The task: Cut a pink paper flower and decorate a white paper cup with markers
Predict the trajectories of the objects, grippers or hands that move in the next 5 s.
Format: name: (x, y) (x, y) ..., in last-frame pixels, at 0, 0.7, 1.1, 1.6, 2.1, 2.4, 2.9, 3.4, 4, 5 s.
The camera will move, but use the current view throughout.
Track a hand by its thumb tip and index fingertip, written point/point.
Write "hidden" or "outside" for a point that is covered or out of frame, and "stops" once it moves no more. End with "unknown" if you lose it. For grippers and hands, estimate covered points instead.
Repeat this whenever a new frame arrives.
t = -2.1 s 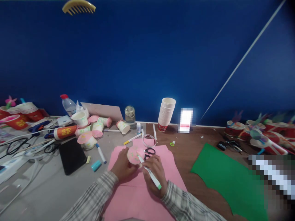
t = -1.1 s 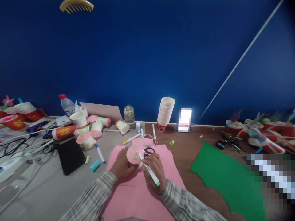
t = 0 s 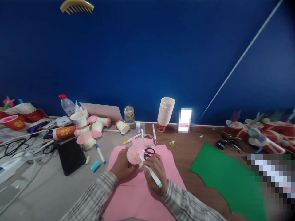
white marker with green end: (151, 171) (150, 171) (151, 170) (153, 169) (154, 168) (154, 166) (153, 168) (151, 170) stops
left hand: (138, 164)/(137, 158) (137, 163)/(136, 159) (137, 163)/(137, 158) (137, 164)/(138, 160) (138, 164)/(136, 163) (138, 164)/(136, 164) (138, 164)/(136, 164) (138, 164)/(137, 162) (138, 164)/(138, 161) unknown

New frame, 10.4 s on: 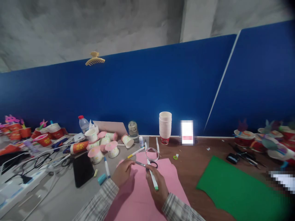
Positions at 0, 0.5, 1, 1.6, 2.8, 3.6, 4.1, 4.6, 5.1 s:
green marker cap: hidden (136, 165) (139, 169) (137, 169) (132, 166) hidden hidden hidden (128, 167)
left hand: (131, 165)/(136, 164) (139, 167)/(139, 159) (139, 169)/(142, 165) (136, 165)/(137, 166) (132, 161)/(133, 161) (114, 160)/(115, 157) (114, 156)/(110, 152) (113, 153)/(111, 151) (131, 167)/(129, 163)

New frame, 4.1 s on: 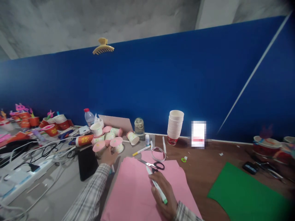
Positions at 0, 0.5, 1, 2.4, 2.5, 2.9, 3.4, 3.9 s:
white marker with green end: (157, 184) (158, 183) hidden (151, 193) (151, 192) (152, 193) (151, 198) (152, 188)
green marker cap: hidden hidden (133, 166) (140, 172) (140, 171) (141, 173) (140, 177) (143, 170)
left hand: (118, 152)/(115, 147) (118, 149)/(115, 146) (136, 167)/(134, 162) (139, 167)/(139, 163) (138, 168)/(139, 164) (139, 170)/(141, 166) (139, 174)/(142, 170) (128, 165)/(136, 158)

